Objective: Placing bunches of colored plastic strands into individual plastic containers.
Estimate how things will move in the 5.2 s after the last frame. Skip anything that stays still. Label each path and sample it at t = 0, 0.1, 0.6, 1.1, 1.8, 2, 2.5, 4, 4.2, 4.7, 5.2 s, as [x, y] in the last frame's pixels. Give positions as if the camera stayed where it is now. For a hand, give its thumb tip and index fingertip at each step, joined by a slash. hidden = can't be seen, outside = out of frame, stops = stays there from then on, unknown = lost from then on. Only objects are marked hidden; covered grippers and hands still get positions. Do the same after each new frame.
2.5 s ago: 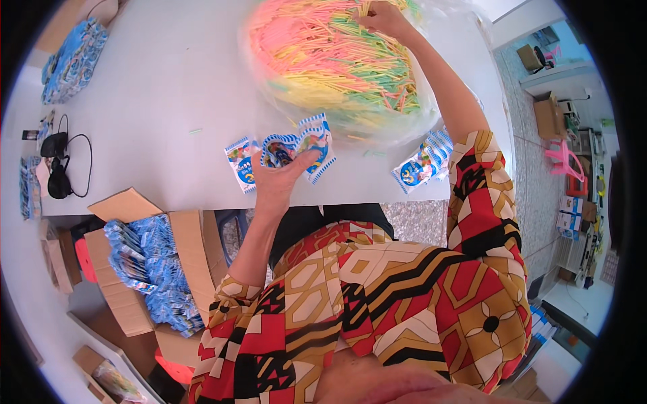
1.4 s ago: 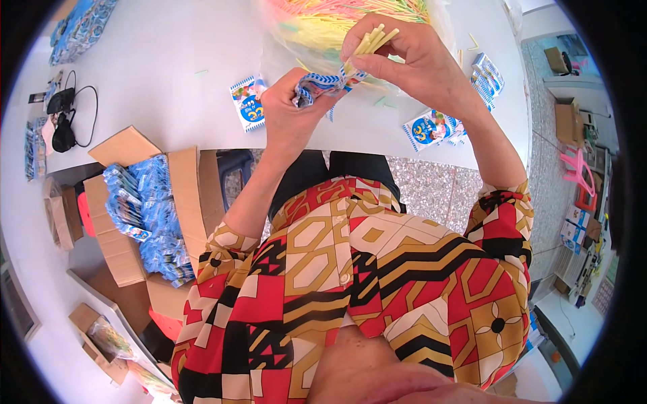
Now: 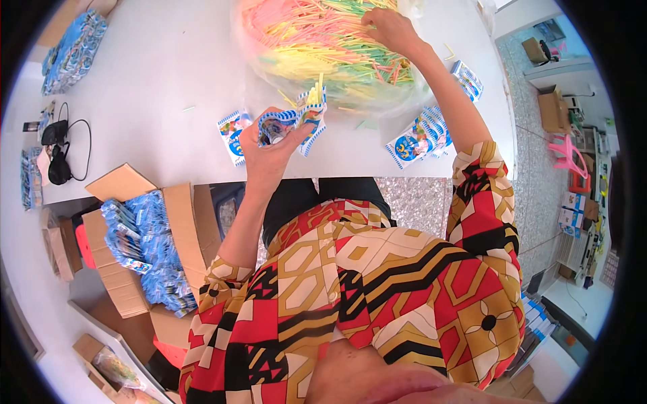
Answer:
stack of blue and white pouches: [276, 127] [273, 128] [282, 122] [294, 120] [292, 121] [296, 119] [299, 119] [298, 135] [301, 136] [326, 124] [336, 122]
blue and white printed pouch: [312, 121] [310, 122] [317, 117] [323, 115] [317, 119] [321, 119] [327, 119] [391, 136] [386, 127] [392, 125] [396, 135]
small bunch of yellow strands: hidden hidden hidden [335, 58] [329, 78] [331, 79] [331, 99] hidden hidden hidden hidden
left hand: [308, 124]/[297, 125] [307, 124]/[296, 125] [312, 121]/[300, 122] [319, 123]/[309, 115] [316, 125]/[306, 113] [320, 124]/[309, 113] [323, 124]/[313, 115] [313, 131]/[307, 127] [312, 128]/[310, 122] [335, 118]/[335, 114] [351, 123]/[349, 114]
right hand: [367, 28]/[363, 19] [363, 28]/[364, 23] [372, 9]/[377, 12] [343, 88]/[348, 83] [329, 94]/[323, 93] [329, 91]/[324, 91] [322, 85]/[305, 82] [405, 135]/[404, 135] [395, 133]/[395, 130] [394, 117]/[402, 109] [354, 120]/[356, 113]

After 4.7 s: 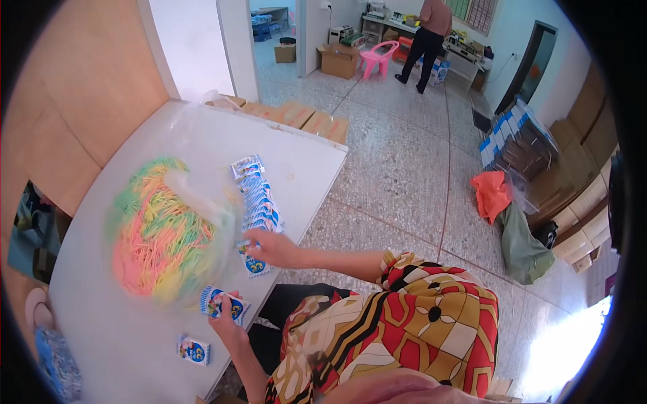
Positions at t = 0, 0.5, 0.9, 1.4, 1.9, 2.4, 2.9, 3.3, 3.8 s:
stack of blue and white pouches: [223, 305] [223, 304] [217, 323] [216, 349] [220, 387] [222, 383] [220, 371] [217, 363] [204, 337]
blue and white printed pouch: [254, 259] [262, 262] [269, 265] stops
blue and white printed pouch: hidden hidden [233, 314] [235, 345] [234, 378] [235, 364] [235, 353] [234, 343] [218, 320]
left hand: [223, 297]/[221, 293] [230, 296]/[224, 290] [231, 313]/[223, 306] [235, 345]/[218, 338] [233, 373]/[222, 371] [235, 365]/[218, 358] [234, 354]/[221, 353] [235, 345]/[216, 341] [221, 323]/[205, 321]
right hand: [248, 254]/[247, 242] [228, 295]/[224, 288] [220, 301]/[222, 296] [214, 333]/[213, 329] [214, 369]/[212, 366] [220, 356]/[218, 351] [227, 344]/[216, 346] [223, 340]/[216, 338] [210, 309]/[204, 307]

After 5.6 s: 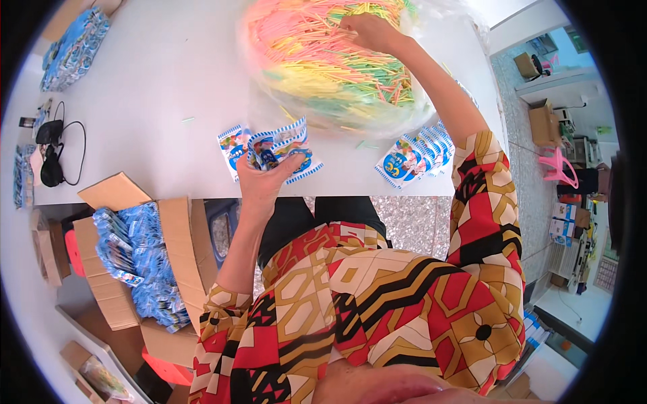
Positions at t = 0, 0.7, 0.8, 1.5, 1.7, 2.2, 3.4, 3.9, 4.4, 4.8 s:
stack of blue and white pouches: [264, 151] [267, 152] [268, 151] [266, 142] [278, 139] [282, 144] [290, 144] [288, 147] [282, 146] [301, 152]
blue and white printed pouch: [296, 151] [297, 153] [301, 152] [293, 149] [307, 148] [303, 156] [310, 159] [310, 162] [362, 147] [386, 151]
bunch of pink and yellow strands: hidden [350, 27] [358, 25] [367, 41] [343, 82] [333, 93] [320, 123] [318, 128] hidden hidden
left hand: [299, 155]/[285, 138] [303, 158]/[290, 139] [305, 158]/[291, 138] [300, 148]/[291, 133] [311, 146]/[302, 134] [312, 150]/[303, 139] [318, 154]/[310, 139] [319, 158]/[313, 139] [311, 153]/[300, 144] [315, 146]/[317, 146]
right hand: [348, 35]/[343, 27] [347, 34]/[356, 30] [351, 32]/[363, 31] [361, 30]/[361, 30] [339, 77]/[336, 77] [335, 86]/[322, 89] [326, 120]/[305, 104] [336, 131]/[323, 117] [378, 152]/[377, 148] [396, 152]/[395, 147]

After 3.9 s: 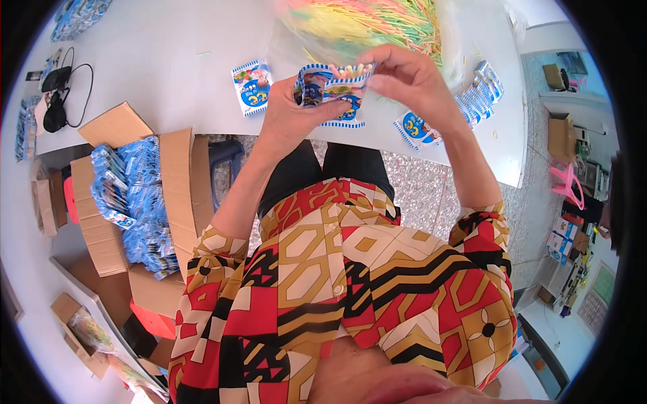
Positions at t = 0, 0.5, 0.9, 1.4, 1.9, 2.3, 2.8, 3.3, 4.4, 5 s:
stack of blue and white pouches: [312, 87] [305, 86] [325, 96] [332, 98] [308, 97] [307, 97] [308, 102] [285, 85] stops
blue and white printed pouch: [347, 97] [413, 97] [422, 113] [425, 130] stops
blue and white printed pouch: hidden hidden hidden [343, 106] [342, 116] [340, 116] [334, 122] [322, 102] stops
left hand: [346, 103]/[341, 84] [336, 98]/[325, 87] [342, 92]/[343, 93] [353, 104]/[350, 96] [340, 110]/[338, 92] [339, 113]/[331, 91] [336, 112]/[327, 96] [324, 99]/[308, 76] [324, 96]/[310, 73] [328, 98]/[315, 75]
right hand: [370, 79]/[358, 61] [407, 112]/[406, 108] [423, 118]/[422, 112] [391, 102]/[394, 87] [353, 97]/[350, 89] [353, 99]/[345, 80] [351, 110]/[353, 101] [338, 72]/[338, 65] outside outside

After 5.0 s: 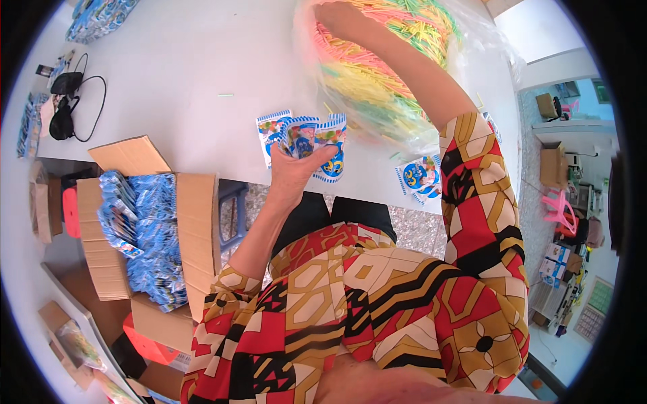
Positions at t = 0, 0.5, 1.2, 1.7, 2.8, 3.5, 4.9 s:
stack of blue and white pouches: [298, 138] [312, 136] [307, 126] [300, 134] [314, 144] [322, 143] [333, 153]
blue and white printed pouch: [331, 149] [344, 148] [343, 141] [339, 145] [352, 161] [371, 153] hidden
bunch of pink strands: hidden hidden [395, 60] [374, 109] [371, 128] [374, 128] hidden
left hand: [336, 149]/[325, 128] [346, 148]/[335, 128] [340, 139]/[328, 120] [340, 144]/[327, 127] [349, 159]/[342, 138] [352, 159]/[347, 140] [360, 167]/[357, 153]
right hand: [325, 25]/[325, 25] [350, 20]/[349, 20] [390, 54]/[388, 55] [386, 128]/[382, 118] [369, 133]/[363, 121] [389, 146]/[382, 135] [363, 157]/[364, 152]

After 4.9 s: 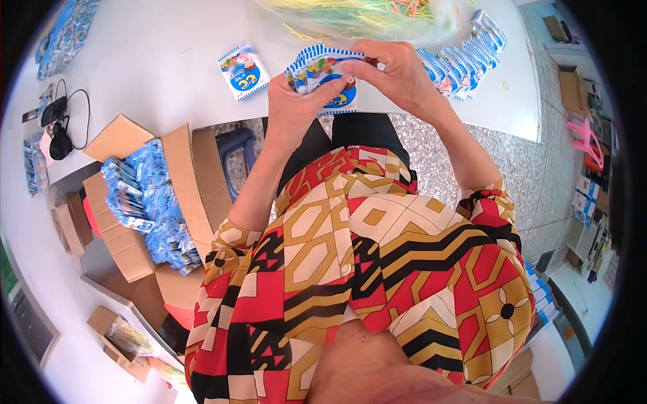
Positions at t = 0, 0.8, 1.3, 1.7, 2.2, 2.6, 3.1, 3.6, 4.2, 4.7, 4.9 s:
stack of blue and white pouches: [306, 73] [303, 79] [289, 76] [285, 70] [286, 73] [265, 67] [254, 77] [251, 81] [252, 81] [264, 68] [252, 75]
blue and white printed pouch: [338, 86] [339, 89] [330, 84] [328, 81] [321, 82] [303, 68] [293, 73] [294, 77] [296, 76] [308, 68] [292, 70]
left hand: [342, 82]/[338, 67] [340, 90]/[333, 73] [327, 84]/[318, 65] [326, 77]/[313, 56] [322, 77]/[304, 56] [307, 68]/[287, 48] [294, 75]/[269, 55] [296, 77]/[272, 55] [302, 77]/[277, 55] [310, 69]/[291, 48] [310, 65]/[292, 48]
right hand: [346, 70]/[348, 65] [349, 74]/[350, 68] [340, 69]/[327, 50] [339, 61]/[331, 38] [333, 71]/[335, 59] outside outside outside outside outside outside

